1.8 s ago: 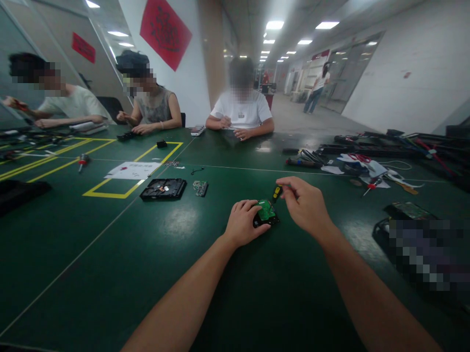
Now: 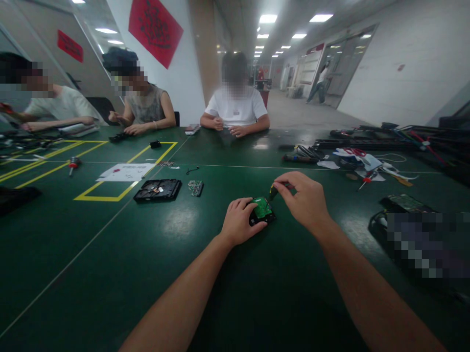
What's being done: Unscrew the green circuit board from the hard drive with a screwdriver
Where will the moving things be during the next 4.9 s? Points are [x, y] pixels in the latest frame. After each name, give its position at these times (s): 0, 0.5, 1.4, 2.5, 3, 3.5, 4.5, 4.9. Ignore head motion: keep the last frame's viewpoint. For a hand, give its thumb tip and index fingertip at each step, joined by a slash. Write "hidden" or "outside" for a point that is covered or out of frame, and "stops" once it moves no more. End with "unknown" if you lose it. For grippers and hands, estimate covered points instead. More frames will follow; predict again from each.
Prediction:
right hand: [278, 183]/[274, 184] [274, 184]/[276, 184] [280, 186]/[269, 181] [273, 187]/[272, 183] [272, 190]/[271, 186] [275, 188]/[272, 182] [274, 187]/[270, 182] [269, 189]/[275, 187]

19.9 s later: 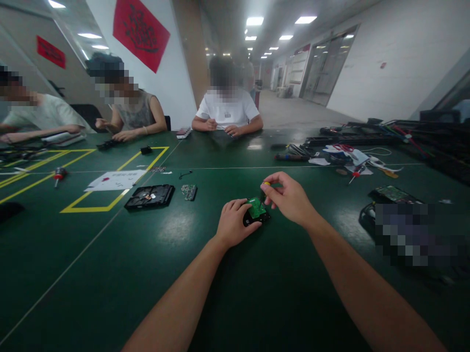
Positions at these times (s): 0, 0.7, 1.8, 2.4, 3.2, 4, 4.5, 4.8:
right hand: [261, 185]/[264, 182] [263, 184]/[257, 183] [262, 184]/[259, 186] [260, 184]/[265, 186] [264, 186]/[257, 189] [263, 184]/[262, 187] stops

